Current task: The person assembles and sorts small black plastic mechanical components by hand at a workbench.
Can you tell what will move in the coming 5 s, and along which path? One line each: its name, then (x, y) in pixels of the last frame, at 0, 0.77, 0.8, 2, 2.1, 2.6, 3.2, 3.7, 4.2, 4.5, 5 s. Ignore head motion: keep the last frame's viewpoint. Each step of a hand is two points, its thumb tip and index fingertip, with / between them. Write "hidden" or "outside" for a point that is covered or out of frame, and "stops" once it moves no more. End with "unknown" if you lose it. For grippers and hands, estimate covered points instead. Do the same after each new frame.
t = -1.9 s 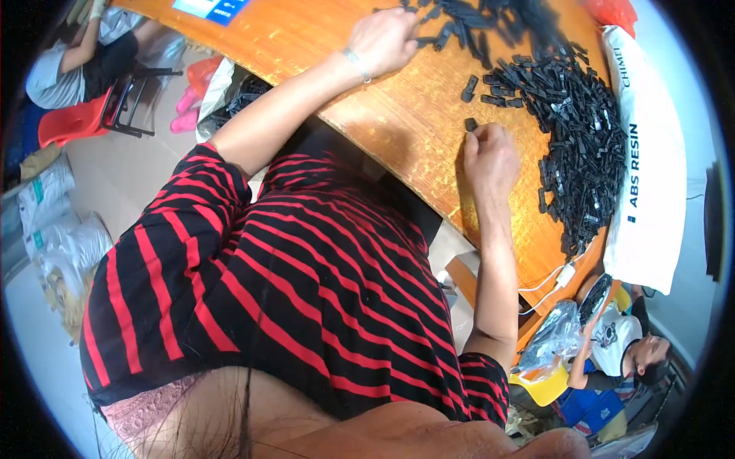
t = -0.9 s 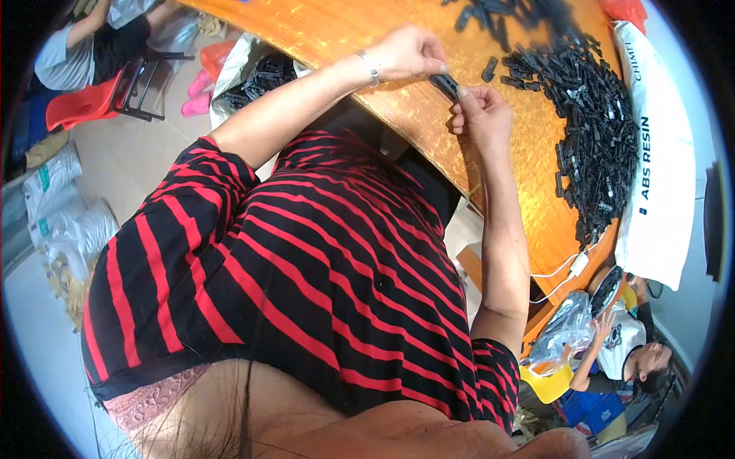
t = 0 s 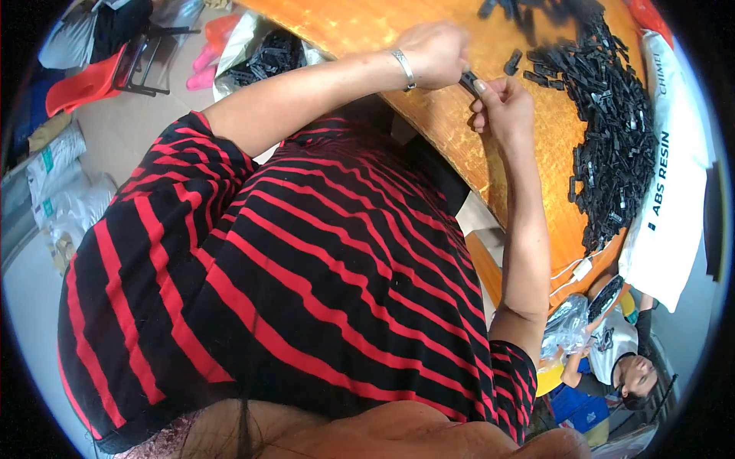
black plastic clip lever: (512, 62) (512, 62) (512, 62) (462, 62) (461, 61) (465, 62) (465, 63) (468, 69) (430, 84) hidden hidden
black plastic clip cover: hidden hidden hidden hidden (487, 15) (477, 55) (470, 59) (471, 65) (433, 81) hidden hidden
left hand: (462, 62)/(452, 55) (453, 82)/(444, 73) (450, 84)/(440, 77) (494, 11)/outside (483, 14)/(480, 3) (476, 43)/(468, 44) (463, 48)/(451, 41) (461, 52)/(453, 40) (425, 76)/(423, 77) (286, 42)/(289, 29) outside
right hand: (474, 83)/(483, 92) (469, 86)/(476, 94) (466, 86)/(473, 92) (467, 69)/(476, 63) (476, 63)/(486, 55) (489, 63)/(488, 69) (479, 61)/(483, 71) (476, 68)/(484, 80) (439, 84)/(444, 90) (525, 77)/(531, 79) (529, 88)/(538, 92)

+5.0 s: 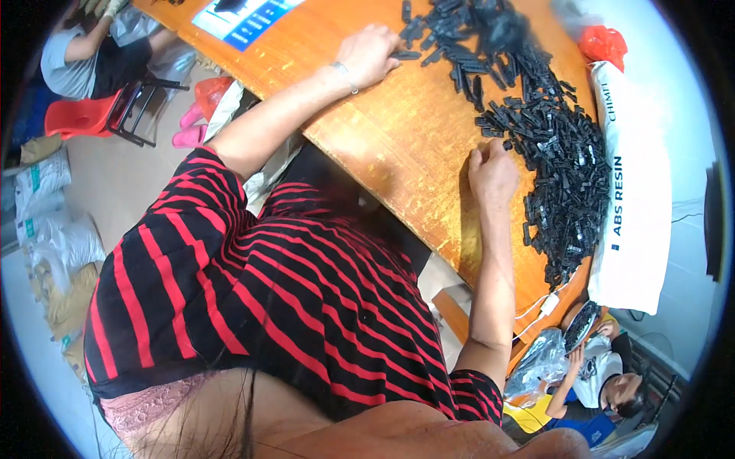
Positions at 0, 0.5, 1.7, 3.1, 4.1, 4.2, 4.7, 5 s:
black plastic clip cover: (403, 55) (409, 77) (427, 138) (426, 145) hidden hidden hidden hidden
black plastic clip lever: hidden (484, 138) (420, 141) (424, 148) hidden hidden hidden hidden
black plastic clip lever: hidden hidden hidden hidden hidden (483, 127) (422, 126) (424, 131)
black plastic clip cover: hidden hidden hidden hidden (434, 60) (437, 57) (426, 67) (452, 108)
left hand: (396, 61)/(397, 48) (404, 80)/(400, 69) (426, 126)/(421, 123) (416, 141)/(416, 122) (389, 77)/(389, 64) (435, 71)/(431, 55) (416, 71)/(406, 65) (450, 107)/(441, 107)
right hand: (478, 151)/(486, 153) (474, 143)/(491, 152) (439, 140)/(440, 145) (432, 145)/(444, 147) (496, 124)/(501, 119) (490, 131)/(497, 127) (421, 132)/(437, 121) (434, 110)/(454, 95)

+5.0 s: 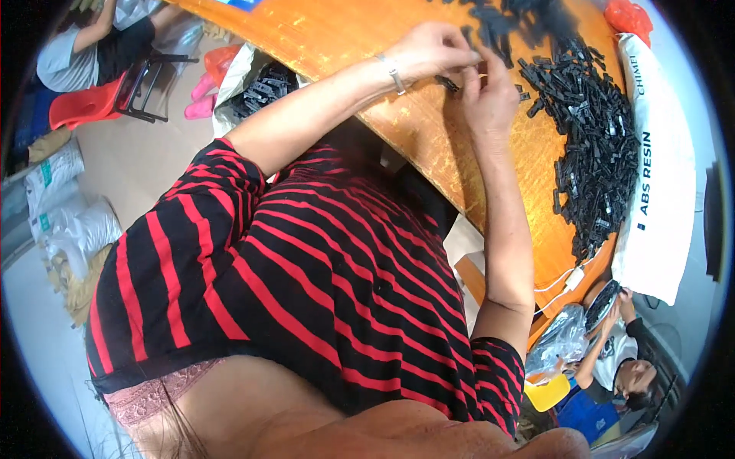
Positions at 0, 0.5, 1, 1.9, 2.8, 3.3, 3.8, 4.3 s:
black plastic clip lever: (447, 84) (447, 84) (450, 87) (362, 96) hidden hidden hidden hidden
black plastic clip cover: (479, 61) (457, 83) (455, 83) (365, 92) hidden hidden hidden hidden
black plastic clip lever: (510, 87) (510, 87) (510, 87) (510, 87) (448, 81) stops
black plastic clip cover: hidden hidden hidden hidden (477, 15) (475, 42) (453, 77) (455, 81)
left hand: (475, 60)/(465, 60) (455, 69)/(449, 66) (446, 70)/(437, 65) (354, 86)/(353, 84) (472, 17)/(475, 6) (455, 40)/(463, 31) (446, 67)/(443, 63) (445, 69)/(439, 64)
right hand: (458, 62)/(479, 48) (465, 85)/(467, 96) (458, 84)/(468, 96) (455, 107)/(463, 110) (447, 88)/(458, 82) (496, 48)/(494, 50) (464, 78)/(465, 88) (459, 82)/(469, 96)

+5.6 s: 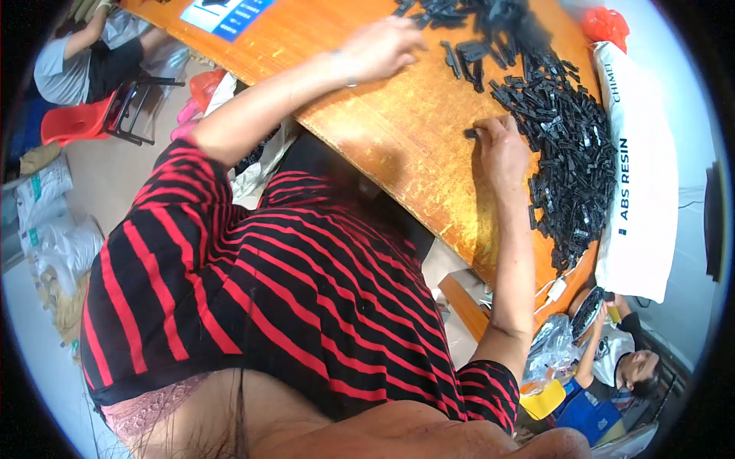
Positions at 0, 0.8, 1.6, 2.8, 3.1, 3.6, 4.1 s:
black plastic clip lever: (473, 133) (427, 111) (430, 116) hidden hidden hidden hidden
black plastic clip cover: hidden (445, 91) (435, 111) hidden hidden hidden hidden
black plastic clip lever: hidden hidden hidden (513, 126) (454, 113) (437, 108) (437, 108)
black plastic clip cover: (451, 59) (451, 59) (451, 59) (451, 59) (476, 68) (464, 84) (443, 108)
left hand: (413, 58)/(421, 46) (438, 88)/(441, 74) (429, 96)/(422, 89) (384, 60)/(387, 51) (463, 69)/(469, 64) (458, 75)/(454, 77) (443, 91)/(433, 88)
right hand: (482, 130)/(481, 128) (459, 97)/(457, 102) (440, 113)/(445, 125) (505, 127)/(515, 133) (453, 120)/(460, 121) (459, 97)/(460, 93) (455, 106)/(456, 115)

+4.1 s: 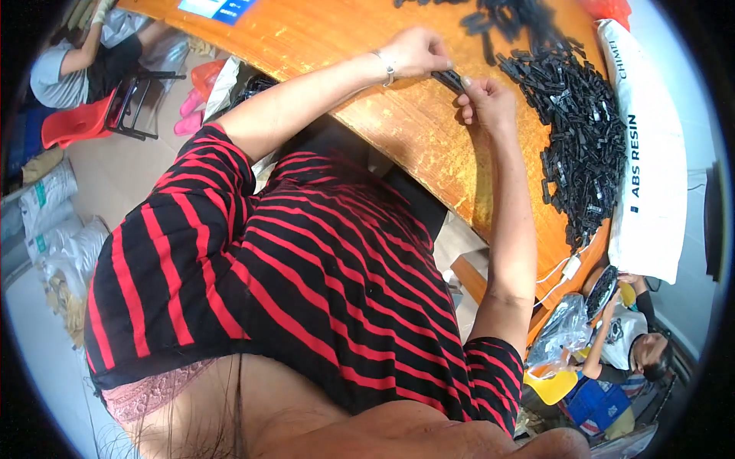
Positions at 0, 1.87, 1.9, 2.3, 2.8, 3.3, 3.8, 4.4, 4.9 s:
black plastic clip lever: hidden (505, 62) (505, 61) (461, 84) (466, 94) (448, 83) (448, 83) (447, 88) (443, 95)
black plastic clip cover: hidden hidden hidden hidden (446, 40) (456, 60) (456, 79) (451, 85) (446, 90)
left hand: (450, 65)/(440, 63) (353, 44)/(350, 41) (379, 39)/(374, 35) (471, 22)/(455, 18) (439, 40)/(429, 41) (449, 66)/(444, 71) (454, 64)/(449, 61) (446, 69)/(437, 64) (440, 76)/(431, 72)
right hand: (463, 79)/(465, 89) (502, 76)/(509, 73) (502, 78)/(510, 74) (464, 97)/(466, 95) (470, 102)/(479, 101) (456, 78)/(464, 71) (466, 83)/(464, 88) (459, 85)/(463, 93) (454, 90)/(458, 98)

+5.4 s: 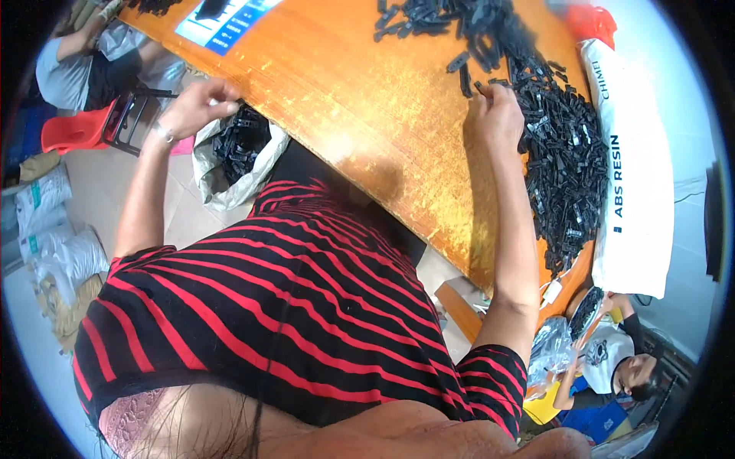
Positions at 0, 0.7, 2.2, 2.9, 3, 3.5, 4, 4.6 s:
black plastic clip lever: (481, 88) (422, 113) (429, 119) (427, 131) (403, 140) hidden hidden hidden
black plastic clip cover: (458, 62) (457, 61) (432, 115) (428, 128) (404, 136) hidden hidden hidden
black plastic clip lever: hidden hidden hidden hidden hidden (489, 81) (469, 107) hidden
black plastic clip cover: (465, 80) (465, 80) (465, 80) (465, 80) (465, 80) (465, 80) (461, 86) (428, 87)
left hand: (235, 105)/(232, 102) (452, 58)/(439, 55) (423, 105)/(411, 102) (418, 125)/(407, 124) (404, 133)/(394, 140) (338, 90)/(348, 79) (454, 84)/(455, 78) (431, 79)/(426, 81)
right hand: (480, 96)/(486, 91) (429, 121)/(436, 124) (439, 113)/(447, 124) (428, 124)/(432, 130) (414, 131)/(418, 139) (480, 80)/(488, 83) (469, 113)/(475, 109) (439, 100)/(440, 101)

